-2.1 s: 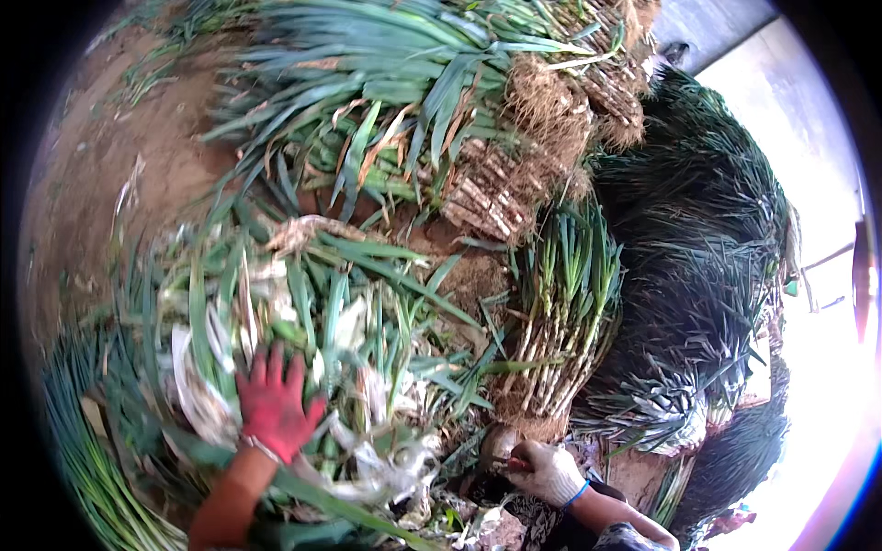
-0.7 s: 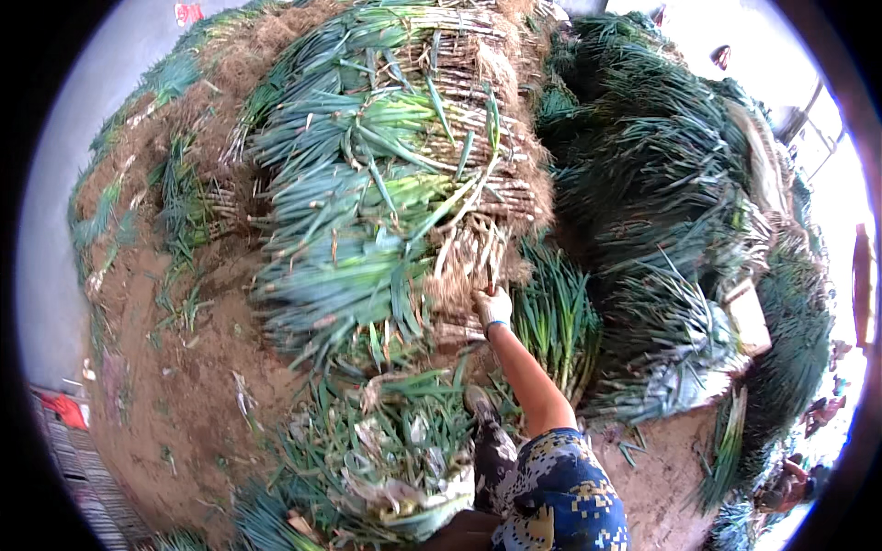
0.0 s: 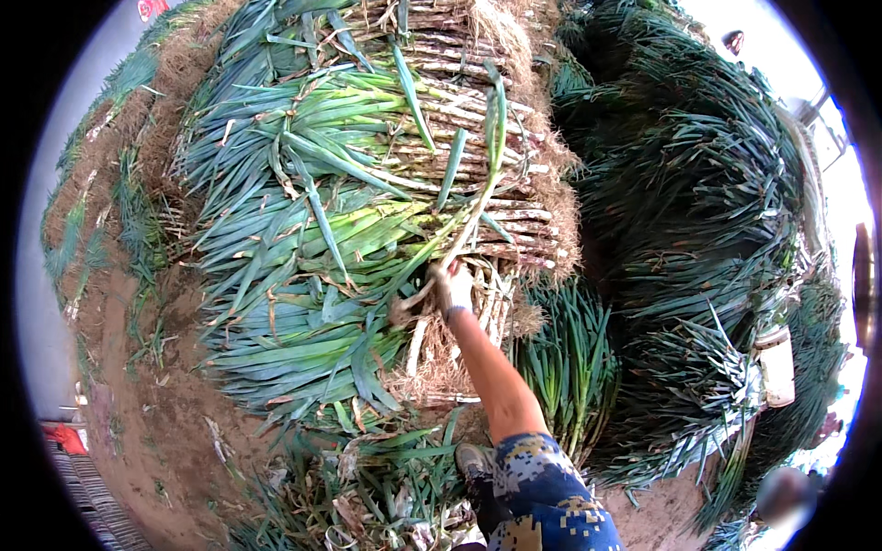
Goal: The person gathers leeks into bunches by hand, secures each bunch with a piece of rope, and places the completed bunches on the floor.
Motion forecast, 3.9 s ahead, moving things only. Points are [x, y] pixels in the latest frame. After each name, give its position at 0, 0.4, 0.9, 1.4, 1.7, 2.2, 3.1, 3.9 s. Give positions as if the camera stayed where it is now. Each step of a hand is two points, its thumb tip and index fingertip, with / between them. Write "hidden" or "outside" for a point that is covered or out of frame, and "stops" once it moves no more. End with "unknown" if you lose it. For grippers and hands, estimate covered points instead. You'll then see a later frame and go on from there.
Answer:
single leek with long white stalk: [475, 214] [332, 419] [286, 385] [308, 429] [333, 526] outside [386, 508] [386, 508]
single leek with curved stalk: [434, 241] [434, 241] [440, 232] [446, 285] [376, 379] [316, 514] [381, 493] [381, 493]
large bundle of leeks: [393, 231] [393, 231] [393, 231] [393, 231] [393, 231] [393, 231] [383, 247] [357, 283]
left hand: [382, 507]/[394, 502] [357, 423]/[372, 414] [249, 383]/[265, 386] [328, 433]/[338, 428] [328, 521]/[321, 500] outside/[342, 542] [411, 540]/[418, 541] outside
right hand: [432, 267]/[441, 266] [397, 470]/[397, 449] [444, 230]/[441, 223] [421, 324]/[424, 318] [312, 428]/[316, 416] [262, 520]/[263, 503] [468, 234]/[483, 225] [433, 319]/[438, 295]

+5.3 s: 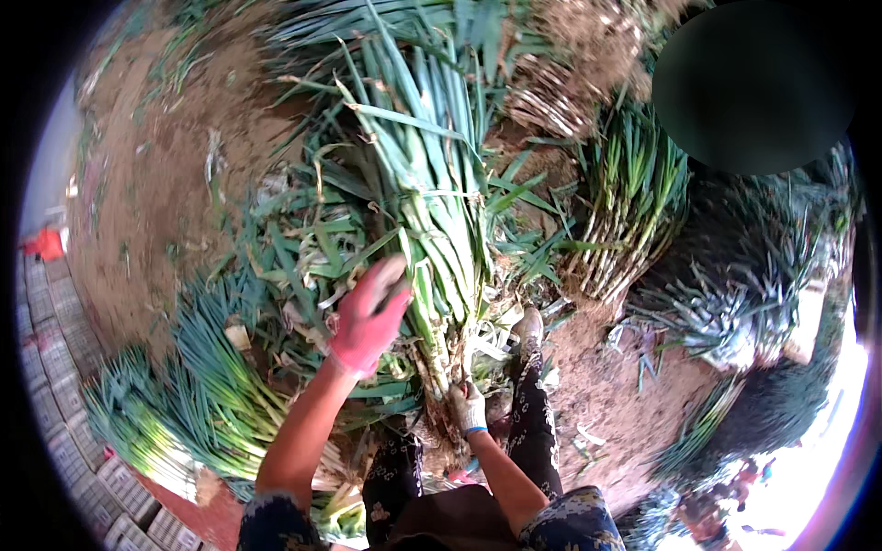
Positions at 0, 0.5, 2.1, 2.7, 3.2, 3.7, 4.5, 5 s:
large bundle of leeks: [438, 234] [410, 265] [329, 324] [364, 322] [350, 321] stops
small red-handled knife: hidden hidden hidden [503, 315] [403, 319] [479, 358] [448, 382] [474, 369]
thin greenish-brown tie rope: [448, 365] [448, 365] [448, 365] [448, 365] [448, 365] [421, 384] [400, 399] [357, 417]
left hand: [400, 292]/[396, 264] [454, 201]/[442, 192] [289, 247]/[268, 218] [342, 282]/[325, 260] [374, 394]/[373, 390] [377, 363]/[385, 373] [391, 426]/[404, 447] [372, 428]/[374, 406]
right hand: [451, 388]/[453, 386] [440, 387]/[444, 379] [443, 364]/[442, 365] [489, 321]/[489, 322] [399, 333]/[414, 321] [467, 367]/[465, 358] [470, 348]/[467, 355] [476, 363]/[471, 382]

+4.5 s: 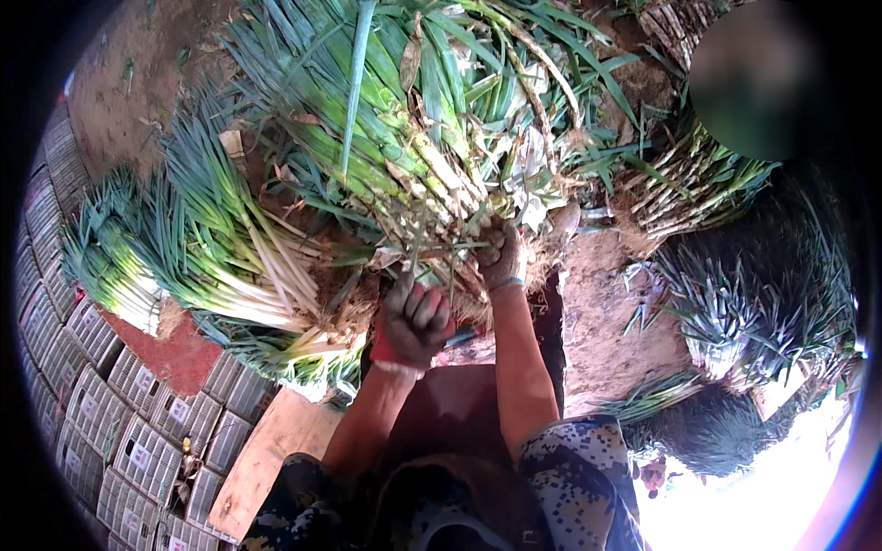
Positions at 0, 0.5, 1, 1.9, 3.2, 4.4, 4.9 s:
large bundle of leeks: [393, 145] [393, 145] [393, 145] [393, 145] [384, 79] [372, 74] [385, 83]
small red-handled knife: [471, 245] [517, 244] [478, 192] [405, 105] [538, 119] outside [557, 41]
thin greenish-brown tie rope: [427, 249] [378, 250] [586, 344] hidden hidden hidden hidden
left hand: [402, 279]/[409, 309] [402, 283]/[410, 251] [509, 313]/[509, 277] [255, 81]/[263, 79] [411, 78]/[408, 75] [390, 68]/[378, 60] [320, 104]/[322, 98]
right hand: [509, 218]/[503, 224] [523, 237]/[508, 256] [700, 372]/[676, 393] [387, 110]/[396, 108] [515, 123]/[518, 123] [413, 1]/[415, 8] [535, 40]/[538, 41]

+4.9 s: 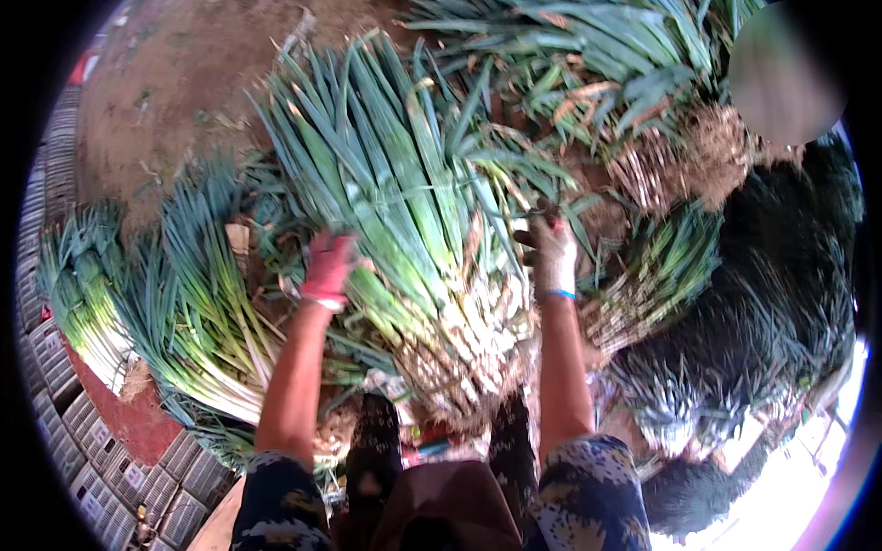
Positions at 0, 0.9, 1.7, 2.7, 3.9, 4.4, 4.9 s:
large bundle of leeks: [413, 241] [413, 241] [409, 228] [399, 232] [392, 233] [402, 175] [402, 175]
bundle of leeks with bent leaves: [586, 131] [586, 131] [601, 124] [579, 121] [510, 199] [522, 256] [508, 266]
left hand: [346, 239]/[344, 231] [315, 303]/[316, 308] [397, 250]/[386, 253] [390, 263]/[385, 266] [425, 235]/[420, 240] [480, 216]/[481, 212] [563, 172]/[563, 161]
right hand: [534, 217]/[534, 213] [563, 247]/[567, 245] [640, 165]/[642, 159] [623, 163]/[625, 157] [536, 303]/[546, 288] [459, 412]/[477, 405] [434, 413]/[443, 408]

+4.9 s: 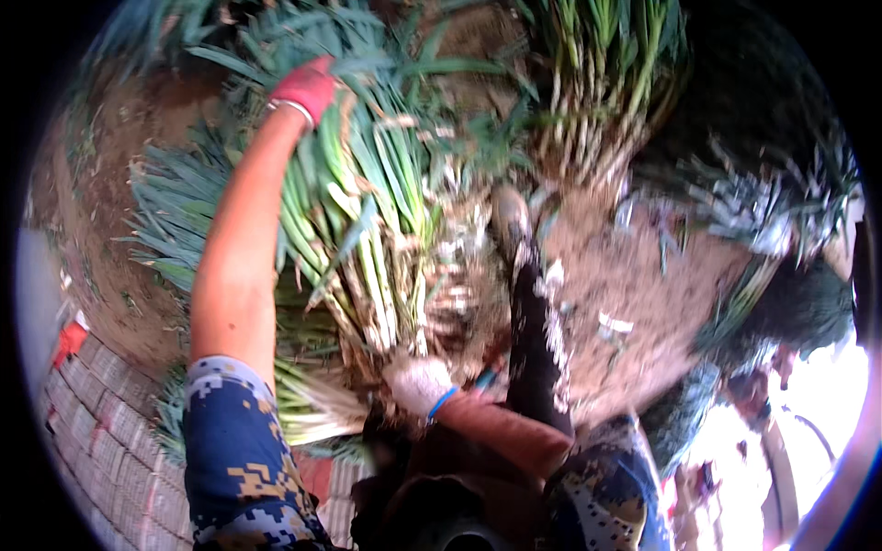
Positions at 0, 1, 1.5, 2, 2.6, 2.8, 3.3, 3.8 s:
bundle of leeks with bent leaves: [361, 207] [287, 303] [308, 385] [282, 341] [310, 294] [302, 307] [295, 291] [295, 291]
small red-handled knife: hidden hidden hidden hidden [459, 269] [430, 321] [422, 289] [405, 265]
left hand: [324, 74]/[326, 59] [158, 329]/[166, 322] [193, 447]/[202, 453] [162, 320]/[152, 308] [225, 279]/[215, 267] [199, 287]/[205, 275] [226, 520]/[225, 512] [336, 351]/[338, 343]
right hand: [390, 391]/[399, 381] [388, 416]/[403, 406] [376, 455]/[389, 444] [415, 325]/[421, 320] [435, 276]/[446, 271] [418, 321]/[432, 304] [402, 310]/[409, 310] [395, 286]/[399, 266]

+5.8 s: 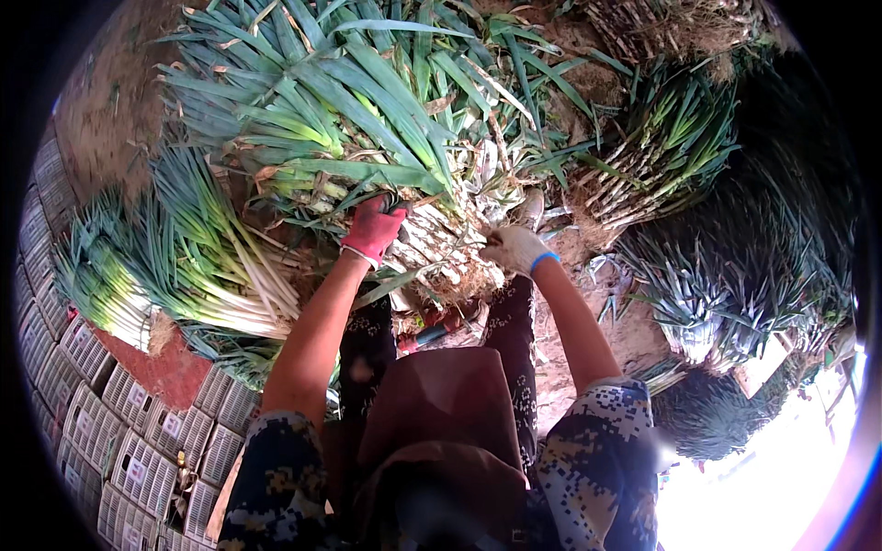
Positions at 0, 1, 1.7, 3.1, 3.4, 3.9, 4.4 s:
small red-handled knife: [489, 240] hidden [268, 101] [364, 70] [368, 66] [256, 197] [269, 172]
thin greenish-brown tie rope: [434, 259] [497, 298] [189, 256] hidden hidden hidden hidden
left hand: [402, 207]/[403, 206] [443, 316]/[456, 321] [167, 263]/[178, 249] [229, 76]/[234, 83] [150, 233]/[158, 226] [256, 219]/[263, 213] [282, 161]/[286, 156]
right hand: [485, 252]/[492, 249] [729, 140]/[730, 186] [279, 109]/[278, 92] [356, 84]/[362, 62] [356, 79]/[368, 62] [261, 193]/[258, 186] [262, 189]/[273, 179]

